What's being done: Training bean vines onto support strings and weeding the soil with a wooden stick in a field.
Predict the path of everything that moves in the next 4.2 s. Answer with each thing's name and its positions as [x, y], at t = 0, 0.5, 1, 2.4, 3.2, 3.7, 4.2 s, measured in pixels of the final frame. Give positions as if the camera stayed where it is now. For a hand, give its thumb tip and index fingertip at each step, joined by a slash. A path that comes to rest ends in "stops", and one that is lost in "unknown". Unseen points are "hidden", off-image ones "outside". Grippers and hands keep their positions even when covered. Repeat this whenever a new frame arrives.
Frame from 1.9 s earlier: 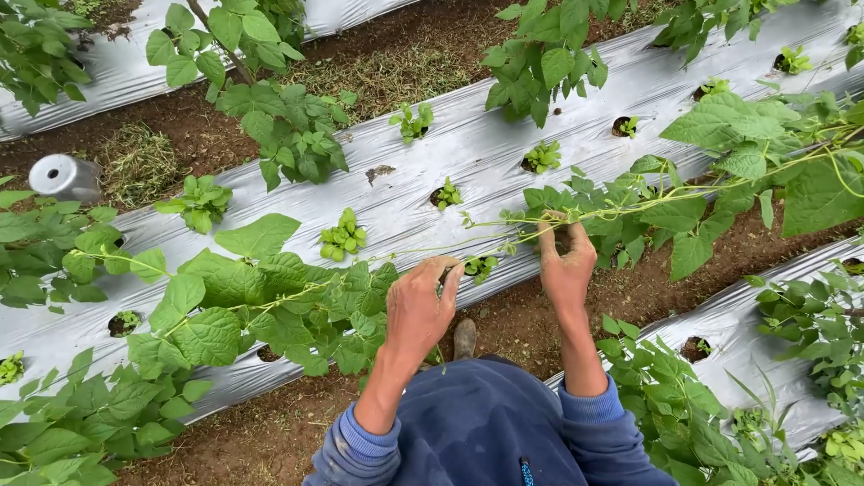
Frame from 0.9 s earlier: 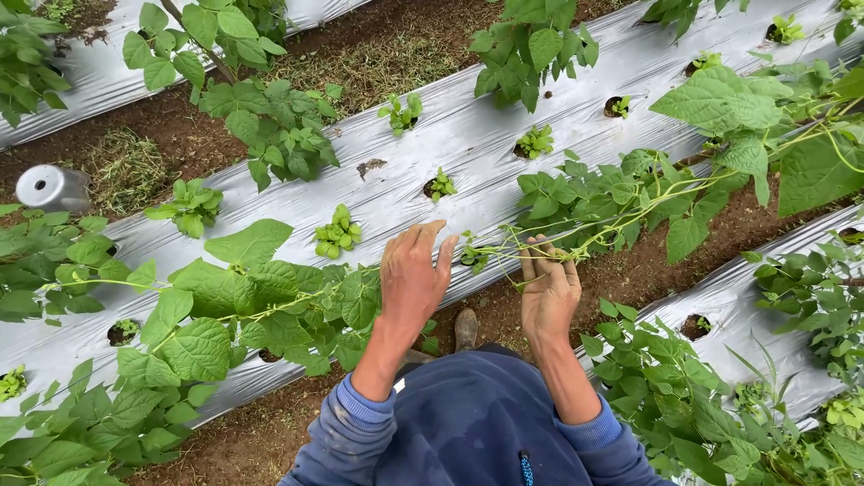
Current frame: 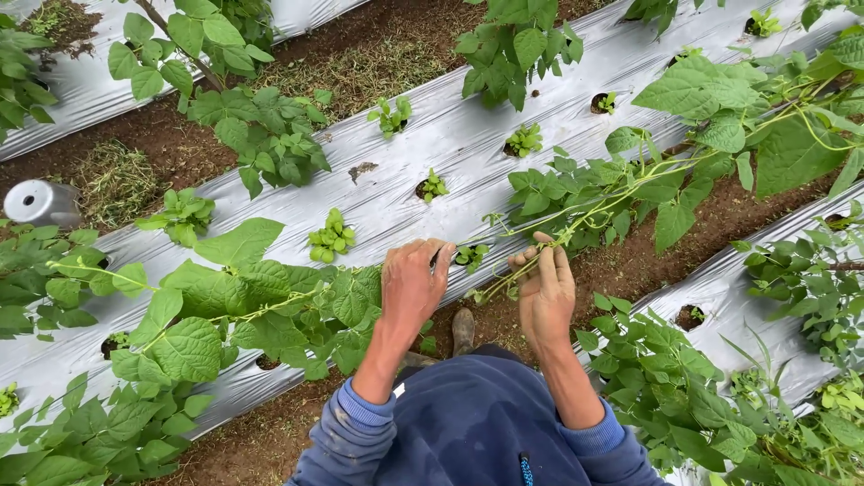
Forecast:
left hand: [452, 247]/[446, 253] [451, 258]/[449, 271] [455, 242]/[459, 252] [504, 251]/[508, 226] [485, 235]/[486, 227] [486, 267]/[476, 257] [489, 277]/[489, 278]
right hand: [551, 250]/[540, 234] [504, 225]/[507, 203] [524, 235]/[513, 213] [526, 243]/[517, 235] [521, 242]/[513, 232] [520, 247]/[513, 219] [512, 242]/[513, 222]

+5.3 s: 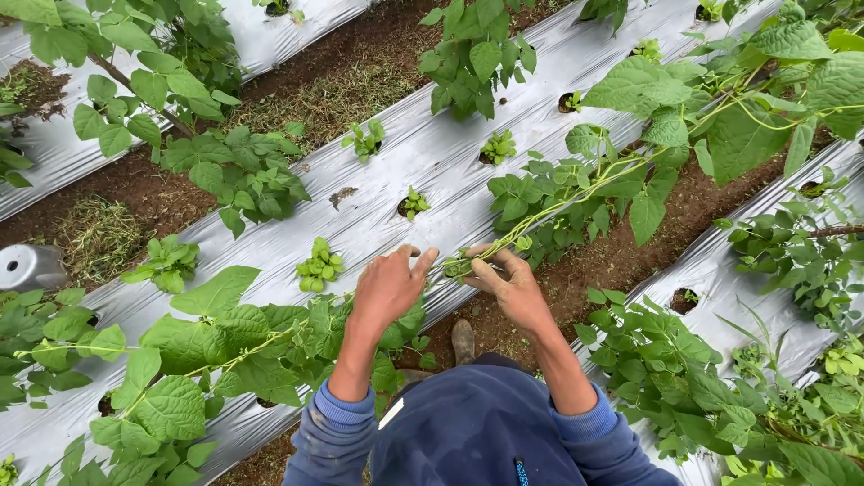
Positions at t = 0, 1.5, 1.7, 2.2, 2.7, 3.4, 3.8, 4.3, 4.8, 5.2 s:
long bean vine with thin twining shoots: [594, 186] [561, 195] [556, 191] [552, 197] [551, 197] [551, 210] [557, 207] [561, 205] stops
left hand: [436, 256]/[419, 264] [424, 315]/[413, 299] [457, 324]/[441, 306] [412, 286]/[375, 267] [371, 283]/[377, 268] [378, 271]/[370, 268] [397, 289]/[381, 270] [379, 278]/[383, 290] [383, 295]/[392, 283] [378, 312]/[387, 316]
right hand: [473, 259]/[467, 248] [477, 240]/[471, 236] [462, 245]/[467, 227] [447, 255]/[458, 226] [445, 261]/[439, 254] [431, 273]/[430, 272] [428, 271]/[418, 266] stops

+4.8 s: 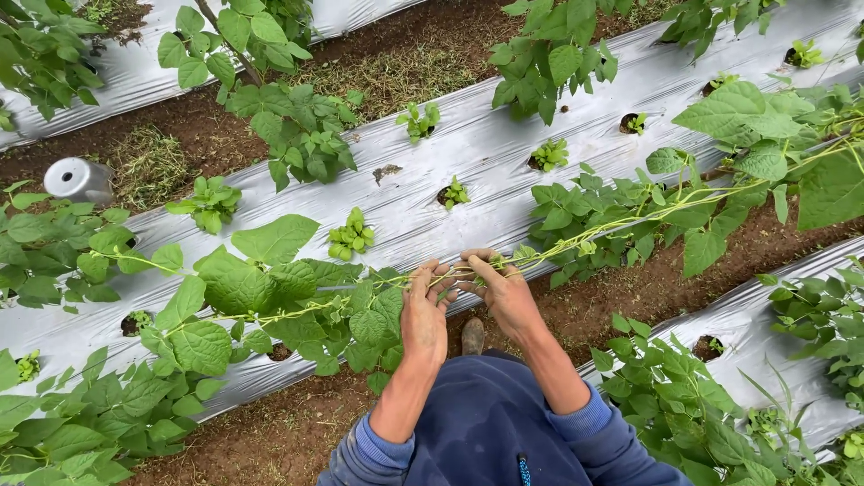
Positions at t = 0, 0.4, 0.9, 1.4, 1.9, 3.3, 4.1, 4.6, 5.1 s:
long bean vine with thin twining shoots: [637, 220] [636, 222] [642, 218] [650, 218] [656, 213] [636, 212] [587, 165] stops
bean vine with large wrinkled leaves: [259, 313] [259, 314] [264, 313] [263, 313] [269, 312] [269, 311] [277, 289] [284, 286] [284, 286]
left hand: [427, 273]/[437, 264] [420, 289]/[428, 295] [445, 302]/[457, 295] [433, 265]/[430, 243] [429, 282]/[420, 264] [415, 286]/[427, 292] [363, 361]/[373, 347] [391, 385]/[399, 374] [350, 389]/[358, 380]
right hand: [472, 258]/[463, 254] [473, 256]/[466, 253] [474, 246]/[466, 245] [473, 248]/[465, 247] [459, 251]/[450, 243] [443, 269]/[442, 258] [421, 258]/[417, 249] [434, 283]/[428, 269] [386, 347]/[379, 344]

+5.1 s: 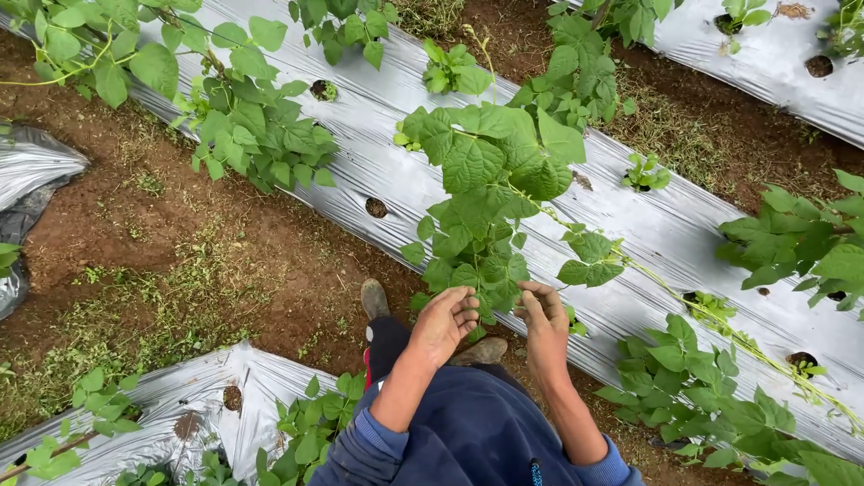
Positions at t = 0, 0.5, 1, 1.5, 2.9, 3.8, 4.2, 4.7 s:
bean vine with rounded leaves and one long shoot: [108, 54] outside outside outside outside outside outside outside
left hand: [463, 290]/[472, 290] [86, 95]/[72, 87] [164, 131]/[175, 130] [228, 99]/[240, 91] [85, 85]/[112, 94] [97, 23]/[112, 31] [166, 44]/[178, 58] [213, 56]/[227, 57]
right hand: [528, 293]/[523, 286] [349, 191]/[347, 186] [285, 155]/[282, 154] [299, 151]/[298, 151] [232, 69]/[239, 63] [239, 52]/[241, 45] [230, 39]/[235, 33] [218, 49]/[223, 44]

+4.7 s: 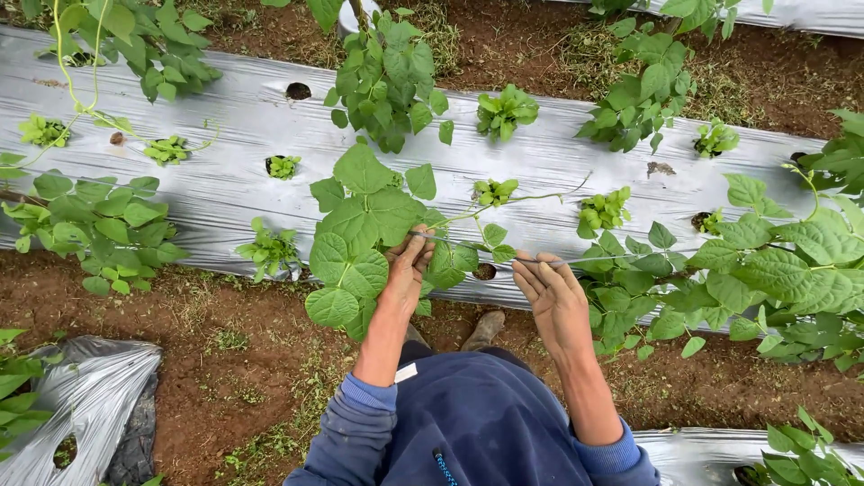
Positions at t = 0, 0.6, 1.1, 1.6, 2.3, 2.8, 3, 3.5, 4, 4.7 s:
right hand: [544, 265]/[539, 256] [503, 269]/[506, 255] [454, 245]/[447, 237] [461, 226]/[448, 218] [458, 226]/[444, 210] [468, 215]/[445, 201] [477, 210]/[445, 193] [475, 222]/[466, 229] [505, 255]/[499, 241] [525, 230]/[497, 226]

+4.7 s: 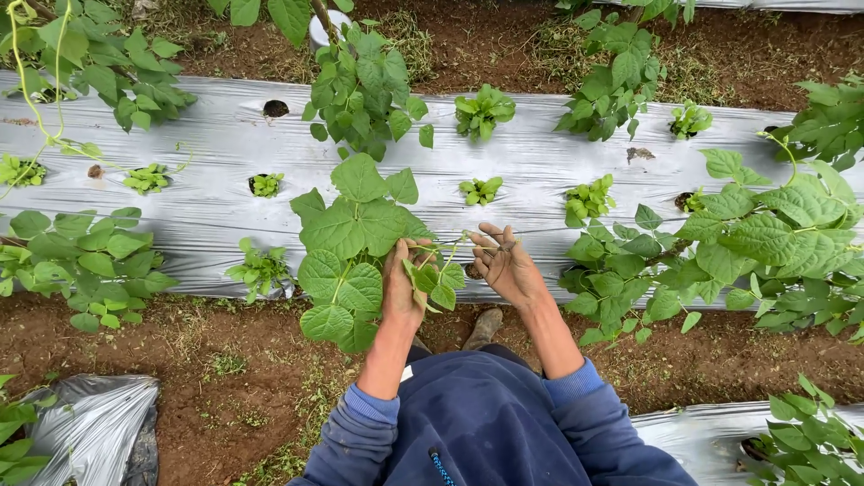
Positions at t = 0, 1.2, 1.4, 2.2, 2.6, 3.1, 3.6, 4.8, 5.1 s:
left hand: [398, 242]/[412, 246] [438, 244]/[440, 247] [438, 246]/[444, 248] [451, 258]/[442, 253] [448, 258]/[438, 256] [446, 256]/[435, 255] [447, 245]/[444, 243] [461, 254]/[456, 249] [461, 253]/[455, 248]
right hand: [510, 227]/[482, 225] [483, 261]/[475, 256] [481, 257]/[477, 255] [459, 282]/[477, 242] [461, 263]/[463, 251] [475, 242]/[473, 246] [480, 244]/[478, 236] [516, 248]/[507, 244] [518, 250]/[510, 247]

